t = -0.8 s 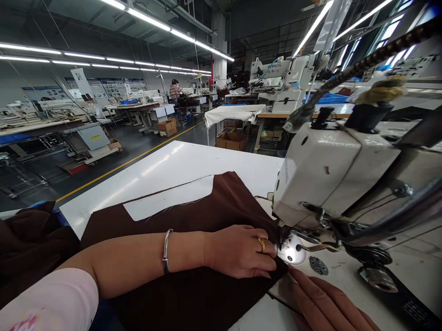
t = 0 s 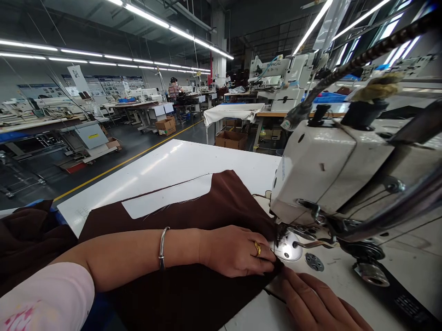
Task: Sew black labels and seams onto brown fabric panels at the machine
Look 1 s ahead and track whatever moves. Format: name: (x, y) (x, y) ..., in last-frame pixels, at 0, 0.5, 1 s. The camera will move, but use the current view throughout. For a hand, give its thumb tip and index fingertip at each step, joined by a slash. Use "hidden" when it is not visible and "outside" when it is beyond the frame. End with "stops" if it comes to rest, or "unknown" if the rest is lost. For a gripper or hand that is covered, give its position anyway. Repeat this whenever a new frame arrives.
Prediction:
brown fabric panel: (193, 222) (196, 228) (198, 235)
left hand: (264, 274)/(272, 271) (273, 285)/(273, 265) (280, 270)/(276, 254)

